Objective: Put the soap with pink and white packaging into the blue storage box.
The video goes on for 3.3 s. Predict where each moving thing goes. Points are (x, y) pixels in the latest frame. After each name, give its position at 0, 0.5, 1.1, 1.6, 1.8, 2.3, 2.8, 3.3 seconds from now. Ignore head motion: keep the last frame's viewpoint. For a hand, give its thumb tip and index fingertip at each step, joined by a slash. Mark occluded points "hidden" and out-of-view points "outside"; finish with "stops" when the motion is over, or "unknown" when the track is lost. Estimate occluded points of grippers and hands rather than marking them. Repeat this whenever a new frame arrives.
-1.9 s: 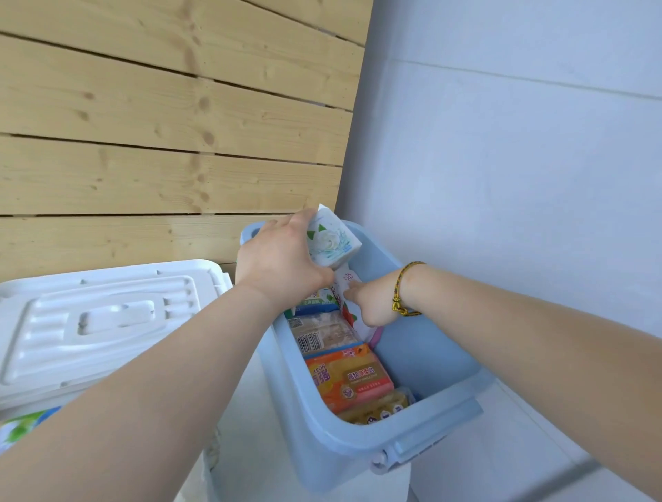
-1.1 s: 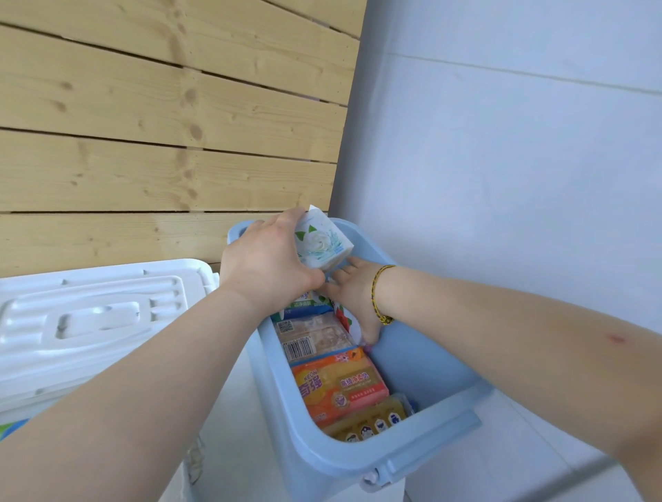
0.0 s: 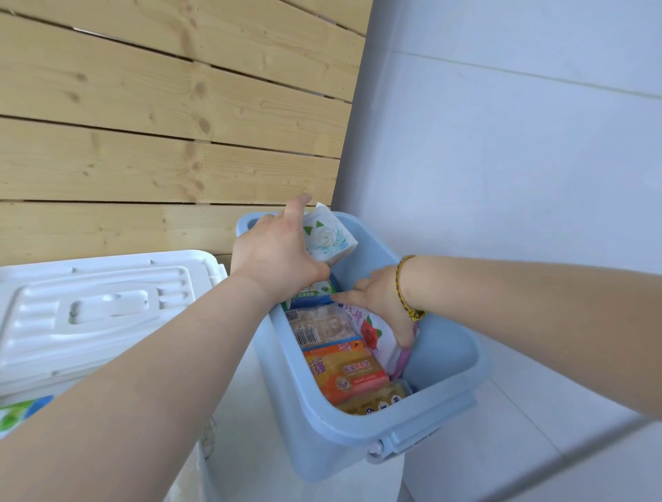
white and green jasmine soap pack: (320, 240) (320, 241) (319, 239) (323, 235) (334, 245) (352, 208) outside hidden
blue and green soap pack: (21, 414) (21, 414) (21, 414) (21, 414) (21, 414) (21, 414) (21, 414) (81, 403)
left hand: (328, 260)/(307, 185) (324, 262)/(305, 181) (326, 259)/(302, 182) (345, 259)/(310, 174) (353, 273)/(322, 184) (271, 217)/(275, 203) outside unknown
right hand: (398, 342)/(326, 288) (372, 356)/(329, 291) (358, 303)/(345, 296) (325, 223)/(360, 204) (337, 232)/(353, 224) (374, 176)/(384, 167) outside outside

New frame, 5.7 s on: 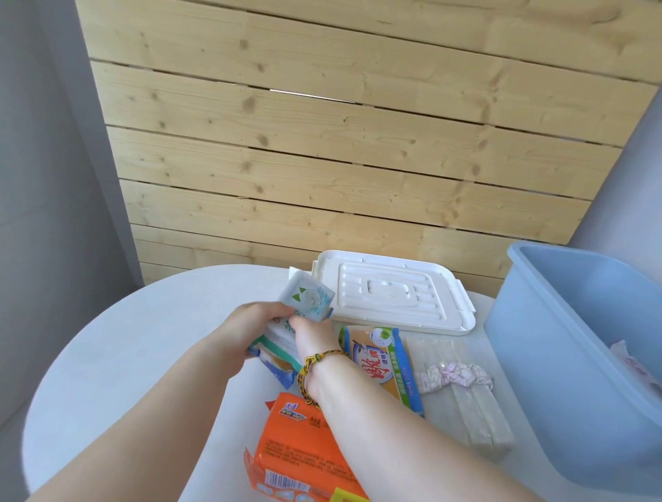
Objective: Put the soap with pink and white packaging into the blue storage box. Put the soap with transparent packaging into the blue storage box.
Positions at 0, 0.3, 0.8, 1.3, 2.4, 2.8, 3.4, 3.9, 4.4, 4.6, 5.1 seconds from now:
white and green jasmine soap pack: (293, 318) (294, 257) (611, 257) (596, 283) (605, 272) (581, 338) (567, 342) (607, 334) stops
yellow soap with blue wrapper edge: (277, 359) (291, 312) (599, 314) (601, 314) (579, 297) stops
soap bars in transparent packaging: (458, 393) (458, 393) (458, 393) (458, 393) (458, 393) (458, 393) (458, 393) (458, 393) (458, 393) (442, 406) (454, 379)
left hand: (297, 312)/(294, 318) (301, 254)/(316, 249) (647, 255)/outside (612, 314)/(623, 239) (615, 301)/(604, 238) (589, 355)/(587, 308) (624, 339)/(583, 303) (474, 286)/(508, 298) (435, 447)/(365, 339) (403, 392)/(378, 410) (427, 446)/(389, 356)
right hand: (283, 319)/(297, 317) (294, 254)/(299, 244) (636, 210)/(619, 227) (622, 258)/(616, 277) outside outside/(660, 290) outside/(644, 302) outside/(638, 267) (419, 385)/(444, 337) (400, 410)/(439, 338) (429, 385)/(453, 319)

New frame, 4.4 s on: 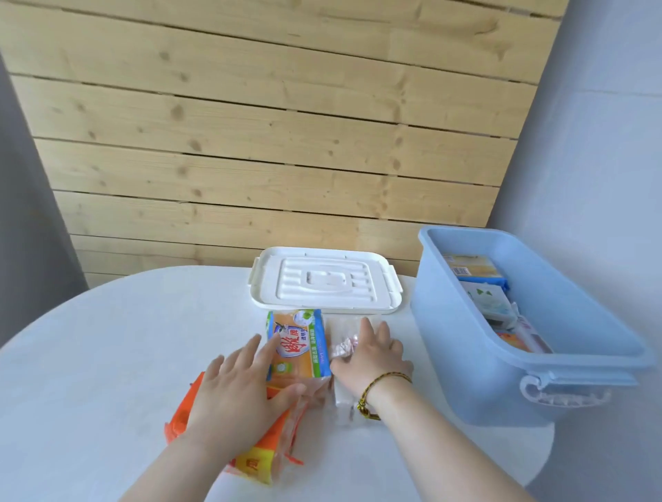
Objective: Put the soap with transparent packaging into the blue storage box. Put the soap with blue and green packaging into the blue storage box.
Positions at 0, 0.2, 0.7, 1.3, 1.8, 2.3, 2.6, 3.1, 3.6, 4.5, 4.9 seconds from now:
soap bars in transparent packaging: (357, 373) (357, 373) (357, 346) (535, 275) (521, 323) (512, 333) (521, 332) (531, 326) stops
blue and green soap pack: (297, 347) (297, 347) (297, 347) (297, 347) (297, 347) (297, 347) (297, 347) (297, 347) (292, 346) (327, 312) (460, 215)
left hand: (299, 389)/(281, 319) (305, 359)/(297, 382) (293, 389)/(305, 332) (449, 246)/(418, 234) (452, 273)/(450, 261) (450, 274)/(457, 257) (451, 272)/(456, 253) (441, 262)/(444, 266) (246, 361)/(237, 340) (300, 306)/(278, 265) (456, 190)/(438, 202)
right hand: (333, 355)/(361, 314) (317, 379)/(357, 315) (335, 352)/(364, 296) (542, 286)/(536, 208) (553, 344)/(475, 292) (503, 364)/(458, 296) (491, 335)/(459, 292) (480, 295)/(461, 281) (283, 339)/(317, 303) (319, 319)/(312, 254) (484, 183)/(485, 175)

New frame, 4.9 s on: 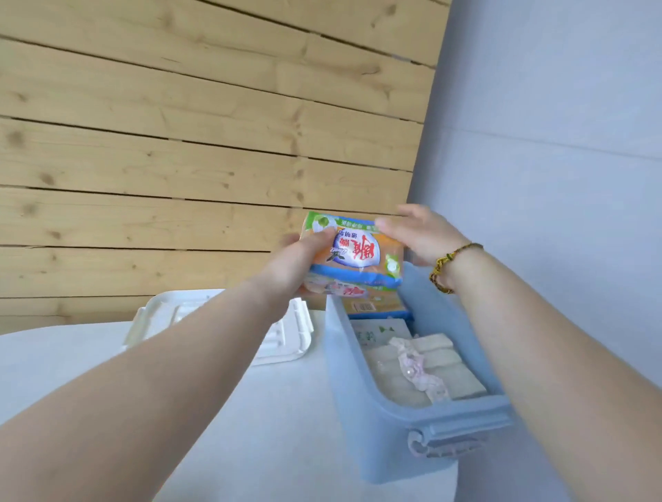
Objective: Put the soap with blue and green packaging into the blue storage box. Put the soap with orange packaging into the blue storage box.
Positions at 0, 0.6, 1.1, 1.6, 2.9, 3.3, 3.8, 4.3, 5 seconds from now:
blue and green soap pack: (352, 254) (390, 274) (390, 282) (379, 286) (381, 290) (382, 293) (404, 295) (426, 296) (426, 296)
left hand: (341, 230)/(331, 240) (375, 267)/(364, 257) (372, 277)/(357, 257) (376, 283)/(369, 253) (365, 304)/(375, 255) (354, 293)/(356, 242) (353, 280)/(352, 257) (119, 404)/(133, 377) (46, 474)/(53, 437)
right hand: (369, 221)/(374, 211) (400, 269)/(394, 285) (401, 300)/(408, 279) (396, 294)/(399, 258) (379, 307)/(392, 258) (370, 297)/(380, 250) (392, 295)/(413, 265) (205, 391)/(198, 370) outside/(57, 415)

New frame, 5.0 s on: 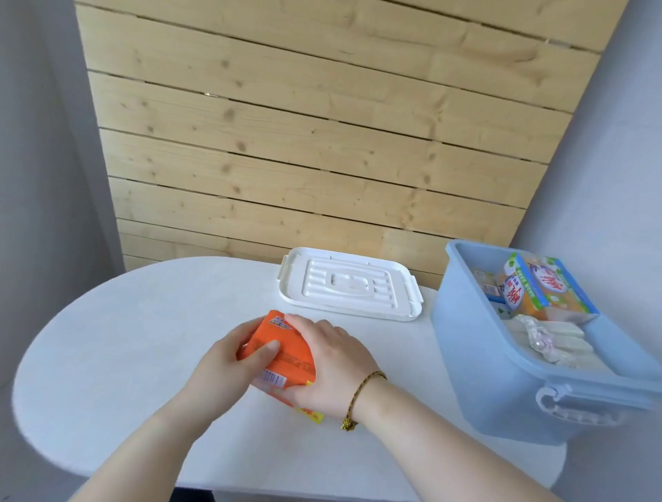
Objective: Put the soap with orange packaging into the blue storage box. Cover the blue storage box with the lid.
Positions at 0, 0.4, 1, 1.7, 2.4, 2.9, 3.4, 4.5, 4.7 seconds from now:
large orange soap pack: (283, 362) (487, 229) (491, 262) (486, 270) (496, 278) (496, 278) hidden hidden hidden
white plastic lid: (350, 284) (350, 284) (350, 284) (350, 284) (350, 284) (342, 269) (365, 201) (528, 304) (528, 305)
left hand: (275, 338)/(280, 317) (403, 235)/(410, 233) (484, 276)/(464, 252) (475, 274)/(467, 248) (315, 305)/(320, 294) (303, 260)/(319, 265) (329, 204)/(284, 164) (485, 276)/(473, 272) (483, 266)/(469, 269)
right hand: (268, 382)/(277, 305) (471, 238)/(507, 190) (482, 262)/(498, 242) (480, 270)/(494, 251) (373, 296)/(357, 285) (360, 312)/(358, 271) (443, 226)/(461, 176) (595, 292)/(577, 279) (597, 293)/(585, 282)

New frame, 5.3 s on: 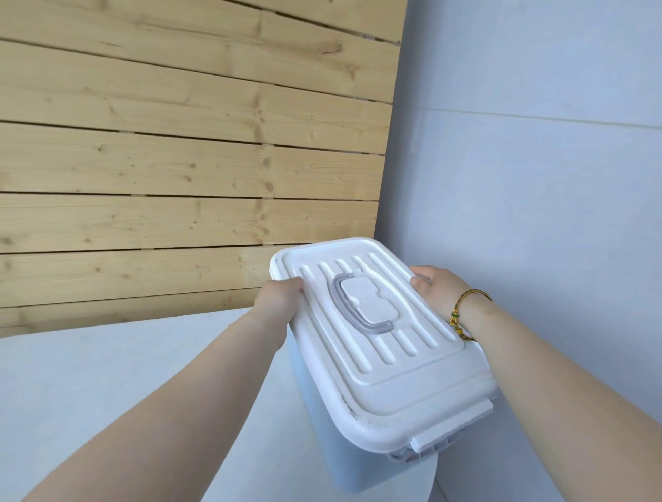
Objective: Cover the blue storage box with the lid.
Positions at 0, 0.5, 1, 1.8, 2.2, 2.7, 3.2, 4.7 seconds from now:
white plastic lid: (372, 316) (355, 318) (358, 327) (349, 328) (350, 323) (284, 334) (274, 340) (276, 339)
blue storage box: (372, 388) (343, 408) (342, 399) (337, 407) (338, 398) (271, 434) (263, 461) (265, 457)
left hand: (298, 278)/(298, 285) (255, 283)/(257, 290) (292, 245)/(286, 255) (305, 247)/(285, 261) (300, 251)/(274, 272) (176, 282)/(154, 297) (336, 352)/(339, 308) (338, 357)/(333, 305)
right hand: (412, 275)/(401, 273) (391, 275)/(388, 279) (384, 271)/(382, 273) (381, 268)/(371, 267) (412, 303)/(432, 328) (340, 292)/(359, 303) (393, 347)/(391, 373) (406, 379)/(416, 334)

